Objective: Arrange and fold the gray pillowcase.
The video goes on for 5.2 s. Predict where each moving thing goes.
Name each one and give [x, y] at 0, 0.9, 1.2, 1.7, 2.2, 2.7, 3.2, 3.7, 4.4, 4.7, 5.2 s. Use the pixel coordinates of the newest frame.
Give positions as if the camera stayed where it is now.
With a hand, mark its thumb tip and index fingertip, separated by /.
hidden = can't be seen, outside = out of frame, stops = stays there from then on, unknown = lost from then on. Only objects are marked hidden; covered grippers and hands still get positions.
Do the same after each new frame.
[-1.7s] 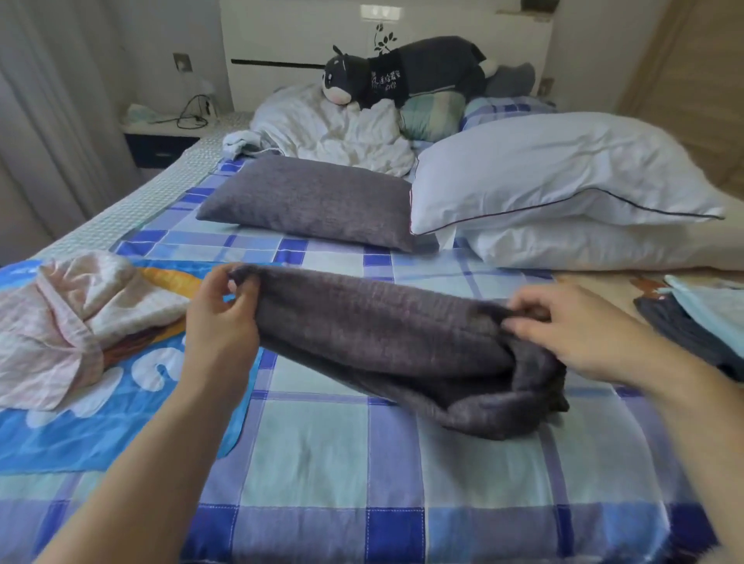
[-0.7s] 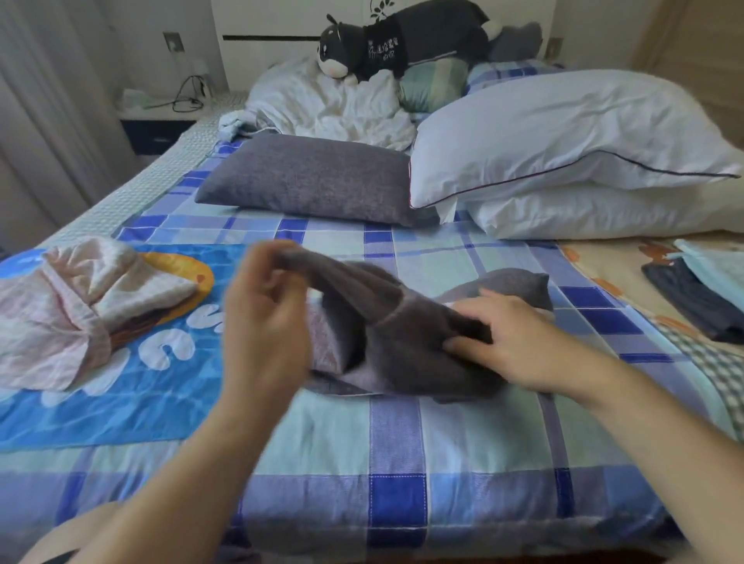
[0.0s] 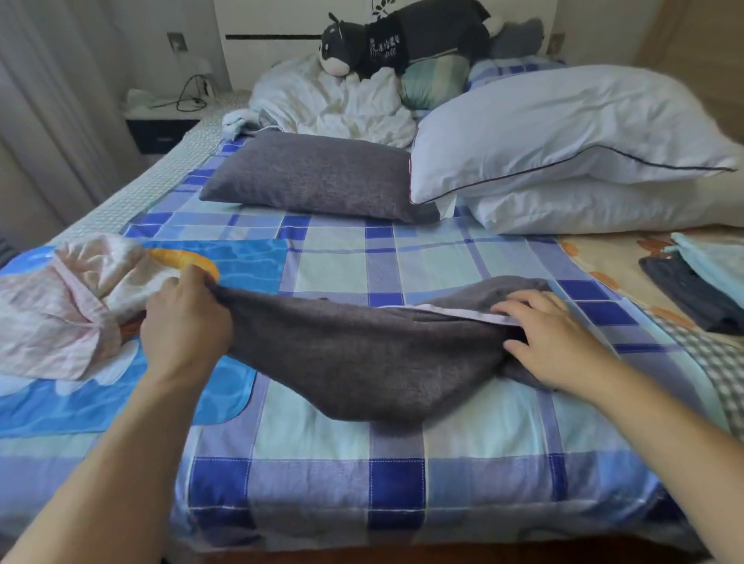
gray pillowcase: [378, 349] [408, 337] [401, 349] [374, 345] [408, 350] [424, 245] outside [371, 110] [440, 321] [464, 284] [481, 256]
left hand: [206, 303]/[212, 286] [307, 328]/[319, 326] [297, 326]/[311, 284] [436, 401]/[443, 393] [348, 319]/[338, 307] [377, 86]/[362, 138] outside outside [362, 394]/[379, 334] [293, 332]/[307, 313] [226, 295]/[253, 273]
right hand: [507, 342]/[494, 311] [569, 294]/[560, 276] [543, 297]/[533, 294] [553, 304]/[544, 294] [587, 284]/[591, 310] [607, 212]/[591, 213] outside [588, 94]/[580, 87] [610, 378]/[594, 354] [633, 330]/[632, 320] [644, 297]/[644, 269]

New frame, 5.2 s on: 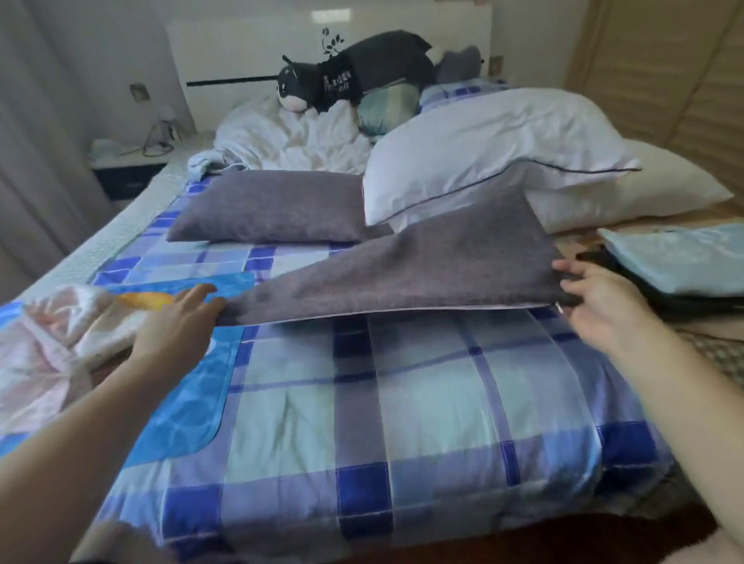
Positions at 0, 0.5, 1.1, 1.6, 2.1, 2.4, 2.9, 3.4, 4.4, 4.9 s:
gray pillowcase: [418, 270] [378, 336] [361, 336] [362, 336] [374, 339] [379, 336] [395, 320] [390, 344] [373, 313] [68, 343]
left hand: [190, 332]/[215, 308] [453, 402]/[464, 392] [471, 381]/[474, 384] [436, 378]/[438, 392] [418, 383]/[415, 398] [388, 382]/[385, 397] [244, 389]/[239, 393] [211, 392]/[183, 393] [318, 320]/[336, 299] [46, 416]/[47, 397]
right hand: [563, 290]/[557, 266] [529, 351]/[521, 339] [483, 373]/[479, 365] [488, 363]/[499, 363] [443, 397]/[430, 380] [419, 383]/[425, 389] [447, 360]/[450, 355] [480, 368]/[473, 361] [414, 325]/[411, 309] [324, 344]/[316, 343]

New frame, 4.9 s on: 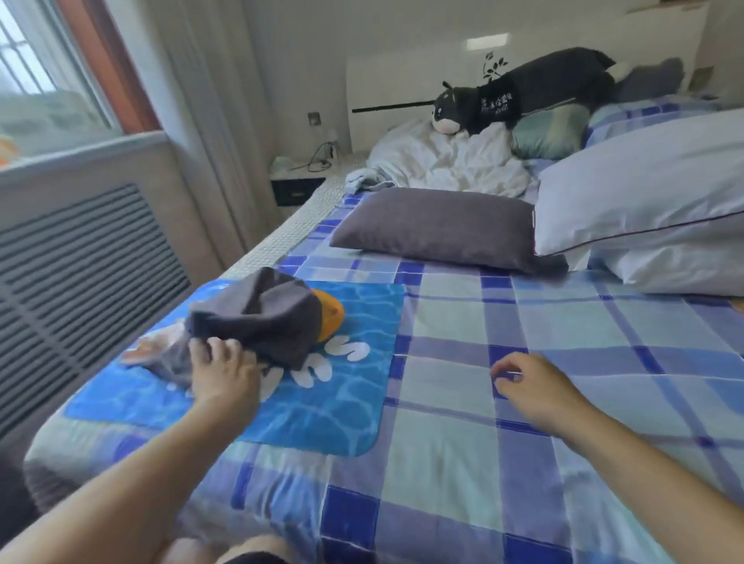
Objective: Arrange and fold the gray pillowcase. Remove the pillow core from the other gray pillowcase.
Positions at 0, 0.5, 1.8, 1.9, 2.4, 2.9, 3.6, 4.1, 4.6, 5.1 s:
gray pillowcase: [444, 229] [444, 229] [510, 276] [513, 324] [534, 348] [581, 392] [530, 392] [584, 243] [568, 336] [591, 355]
left hand: [248, 382]/[248, 365] [391, 318]/[382, 304] [502, 359]/[483, 307] [541, 445]/[531, 394] [476, 401]/[482, 356] [507, 466]/[489, 476] [554, 532]/[544, 507] [478, 285]/[484, 272] [377, 377]/[359, 363] [416, 420]/[417, 429]
right hand: [497, 380]/[488, 377] [476, 304]/[466, 293] [695, 286]/[700, 270] outside outside outside [547, 305]/[580, 297] [658, 299]/[683, 291] [654, 461]/[643, 402] [458, 468]/[462, 464]

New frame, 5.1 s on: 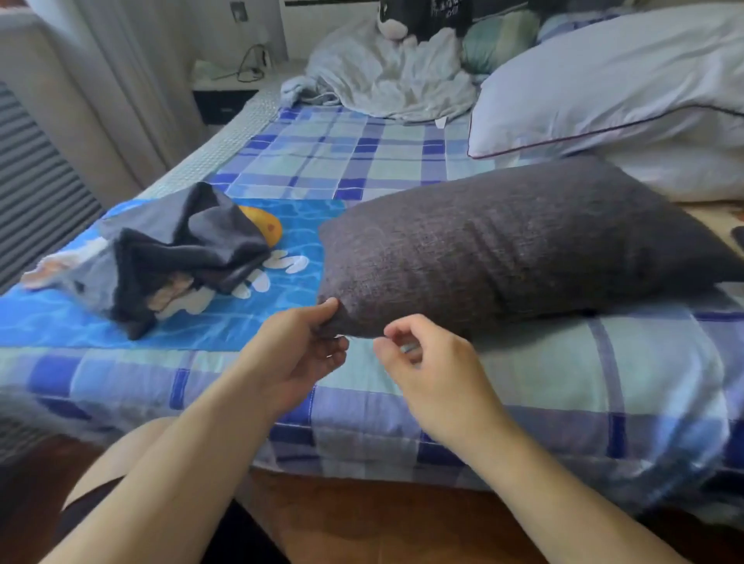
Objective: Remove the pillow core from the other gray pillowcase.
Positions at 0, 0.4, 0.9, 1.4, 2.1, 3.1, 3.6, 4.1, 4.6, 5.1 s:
gray pillowcase: [506, 244] [489, 250] [495, 250] [494, 228] [451, 223] [453, 227] [441, 252] [499, 257] [487, 242] [573, 210]
white pillow core with red piping: hidden hidden hidden [399, 290] [364, 312] [348, 299] [546, 313] [443, 342] [443, 342] [470, 287]
left hand: [343, 307]/[343, 314] [330, 336]/[327, 341] [306, 314]/[315, 332] [295, 237]/[283, 226] [542, 263]/[529, 242] [509, 264]/[492, 272] [545, 309]/[528, 294] [354, 337]/[357, 305] [304, 330]/[309, 318] [346, 252]/[363, 259]
right hand: [377, 339]/[382, 338] [335, 361]/[337, 363] [395, 337]/[394, 358] [570, 267]/[570, 286] [589, 253]/[582, 268] [686, 235]/[684, 245] outside [565, 317]/[535, 275] [480, 299]/[461, 260] [499, 199]/[489, 191]

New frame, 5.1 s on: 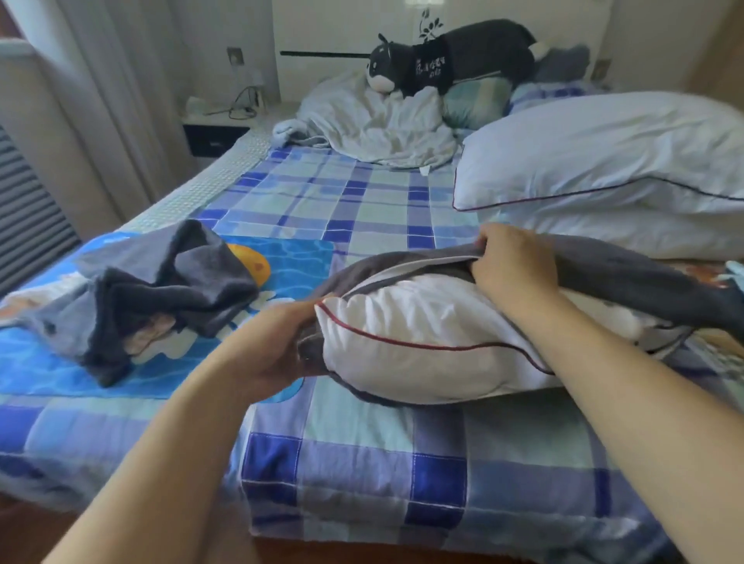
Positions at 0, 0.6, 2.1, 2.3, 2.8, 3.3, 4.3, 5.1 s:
gray pillowcase: [552, 267] [465, 272] [480, 254] [431, 267] [472, 270] [372, 264] [406, 366] [375, 375]
white pillow core with red piping: [459, 337] [489, 345] [457, 369] [456, 380] [500, 351] [518, 328] [627, 320] [614, 330]
left hand: [344, 307]/[360, 315] [308, 306]/[315, 321] [379, 307]/[370, 294] [366, 324]/[369, 329] [328, 287]/[342, 318] [314, 306]/[320, 313] [318, 280]/[311, 259] [331, 398]/[319, 386]
right hand: [487, 256]/[477, 248] [377, 333]/[390, 334] [514, 233]/[529, 216] [462, 240]/[456, 228] [364, 364]/[364, 355] [630, 336]/[624, 339] [692, 352]/[680, 347] [518, 301]/[525, 281]

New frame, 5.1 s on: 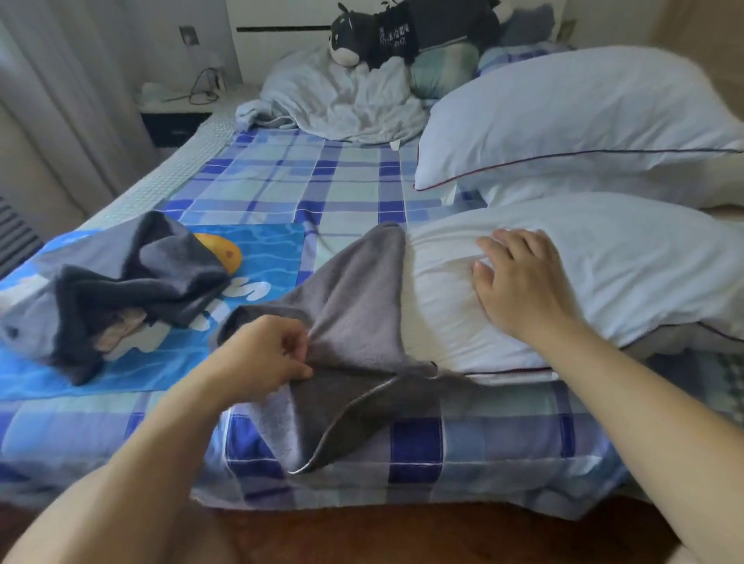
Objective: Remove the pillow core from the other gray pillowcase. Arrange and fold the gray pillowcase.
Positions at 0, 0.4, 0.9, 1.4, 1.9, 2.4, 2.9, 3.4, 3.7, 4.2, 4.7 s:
gray pillowcase: [337, 343] [314, 320] [349, 327] [310, 295] [310, 295] [310, 295] [352, 299] [469, 261] [511, 287] [516, 262] [485, 298]
white pillow core with red piping: [575, 285] [543, 285] [534, 160] [323, 208] [314, 197] [334, 143] [344, 166] stops
left hand: [305, 374]/[291, 362] [346, 341]/[371, 295] [333, 379]/[359, 370] [207, 164]/[213, 189] [145, 169]/[136, 142] [276, 197]/[262, 182] [309, 322]/[285, 326] [387, 259]/[391, 232] [385, 318]/[373, 287] [347, 318]/[350, 331] [361, 330]/[361, 343]
right hand: [481, 264]/[488, 244] [427, 305]/[431, 262] [544, 74]/[553, 86] [310, 231]/[313, 184] [438, 138]/[442, 126] [433, 158]/[426, 142] [420, 343]/[407, 323] [516, 265]/[502, 257] [626, 289]/[620, 267] [478, 341]/[486, 342] [588, 290]/[587, 299]

